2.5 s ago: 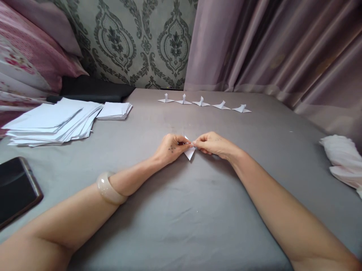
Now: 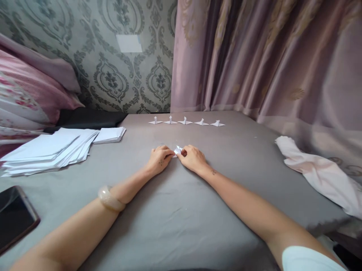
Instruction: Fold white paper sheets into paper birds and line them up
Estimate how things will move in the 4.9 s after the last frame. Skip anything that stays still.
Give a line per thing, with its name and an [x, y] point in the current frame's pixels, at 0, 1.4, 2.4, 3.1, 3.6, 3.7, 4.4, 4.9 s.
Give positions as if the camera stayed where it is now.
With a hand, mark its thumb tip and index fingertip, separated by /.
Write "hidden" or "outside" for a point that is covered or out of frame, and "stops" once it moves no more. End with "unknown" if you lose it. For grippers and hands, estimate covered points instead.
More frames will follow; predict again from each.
white paper bird: [178, 151] [212, 127] stops
left hand: [173, 154]/[176, 156] [171, 153]/[174, 154] [173, 153]/[174, 154] [173, 155]/[173, 154] [167, 153]/[166, 147] [159, 148]/[156, 140] [91, 132]/[92, 131] [121, 133]/[108, 131]
right hand: [179, 154]/[182, 156] [213, 127]/[214, 128] [210, 143]/[207, 144] stops

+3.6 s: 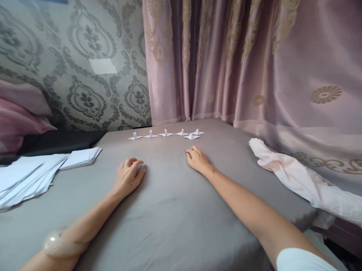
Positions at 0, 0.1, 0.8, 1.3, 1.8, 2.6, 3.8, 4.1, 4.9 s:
small white paper sheet: [81, 157] [81, 157] [81, 157] [86, 152] [82, 153] [144, 175] [144, 186] [144, 186] [147, 176]
left hand: [142, 169]/[142, 163] [134, 165]/[131, 156] [52, 158]/[55, 156] [93, 154]/[77, 153] [70, 153]/[64, 150] [140, 163]/[144, 174] [138, 182]/[143, 174] [141, 175]/[143, 176] [141, 181]/[144, 179]
right hand: [188, 154]/[186, 154] [188, 154]/[186, 153] [187, 153]/[186, 152] [187, 153]/[187, 152] [187, 153]/[186, 152] [155, 188]/[150, 176] [159, 187]/[153, 191] [158, 187]/[153, 191] [153, 181]/[151, 185]

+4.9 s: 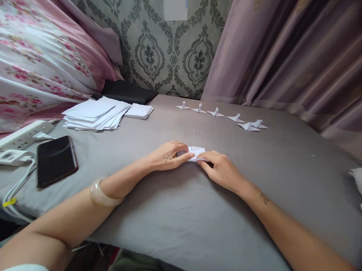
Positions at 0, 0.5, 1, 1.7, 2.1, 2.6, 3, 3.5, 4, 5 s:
small white paper sheet: [195, 154] [192, 151] [191, 152] [191, 152] [193, 152] [199, 152] [192, 144] [194, 151] stops
left hand: [190, 156]/[190, 155] [185, 152]/[177, 159] [182, 152]/[175, 156] [178, 162]/[177, 167] [186, 161]/[186, 158] [197, 160]/[194, 156] [191, 140]/[189, 141] [189, 153]/[191, 148] [189, 152]/[188, 155] [190, 153]/[193, 157]
right hand: [200, 161]/[196, 164] [200, 153]/[207, 162] [202, 155]/[208, 160] [209, 163]/[199, 162] [215, 164]/[206, 168] [217, 152]/[207, 153] [214, 152]/[211, 139] [199, 160]/[193, 159] [198, 153]/[199, 158] [200, 152]/[194, 151]

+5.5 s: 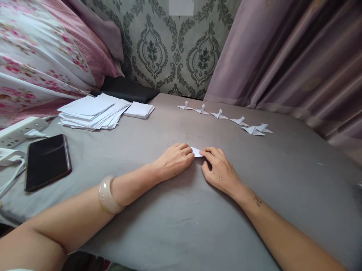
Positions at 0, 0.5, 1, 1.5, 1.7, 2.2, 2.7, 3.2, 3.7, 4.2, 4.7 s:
left hand: [193, 159]/[190, 162] [190, 156]/[187, 160] [187, 155]/[184, 158] [183, 158]/[189, 161] [187, 158]/[189, 156] [188, 153]/[191, 155] [192, 159]/[197, 156] [193, 155]/[195, 149] stops
right hand: [206, 161]/[197, 154] [201, 158]/[200, 161] [201, 156]/[205, 162] [204, 160]/[193, 160] [206, 161]/[196, 160] [209, 152]/[208, 150] [203, 153]/[206, 147] [204, 156]/[202, 148] [205, 157]/[203, 148] [205, 157]/[202, 148] [206, 155]/[199, 150]

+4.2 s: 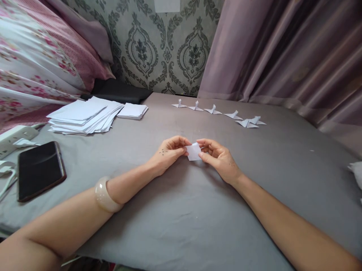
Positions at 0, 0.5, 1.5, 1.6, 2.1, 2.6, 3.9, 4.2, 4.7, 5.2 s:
small white paper sheet: [193, 151] [194, 151] [192, 166] [192, 164] [190, 149] [192, 151] [185, 145] [184, 145] [186, 145] [186, 141]
left hand: [190, 150]/[191, 146] [189, 149]/[191, 144] [204, 164]/[205, 160] [200, 156]/[203, 153] [187, 137]/[194, 139] [190, 150]/[187, 148] [176, 147]/[180, 144] [173, 147]/[177, 139] [188, 156]/[186, 151] [185, 152]/[185, 156]
right hand: [200, 153]/[197, 144] [201, 151]/[194, 147] [199, 156]/[197, 155] [200, 152]/[200, 148] [199, 151]/[202, 142] [203, 148]/[206, 141] [198, 157]/[191, 157] [197, 157]/[192, 156] stops

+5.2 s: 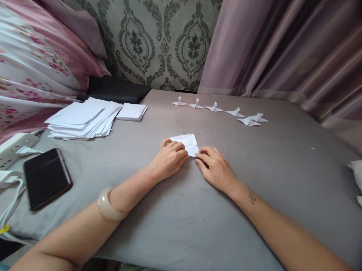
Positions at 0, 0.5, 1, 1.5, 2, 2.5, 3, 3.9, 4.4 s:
left hand: [187, 156]/[187, 159] [187, 152]/[184, 152] [187, 152]/[184, 151] [184, 153]/[183, 148] [180, 149]/[185, 142] [186, 154]/[190, 156] [184, 158]/[193, 158] [187, 154]/[190, 157] [179, 152]/[187, 147]
right hand: [199, 161]/[193, 157] [197, 153]/[197, 156] [202, 155]/[202, 156] [198, 160]/[188, 156] [198, 161]/[187, 153] [199, 162]/[188, 159] [211, 163]/[199, 164] [198, 153]/[199, 147] [204, 154]/[196, 155]

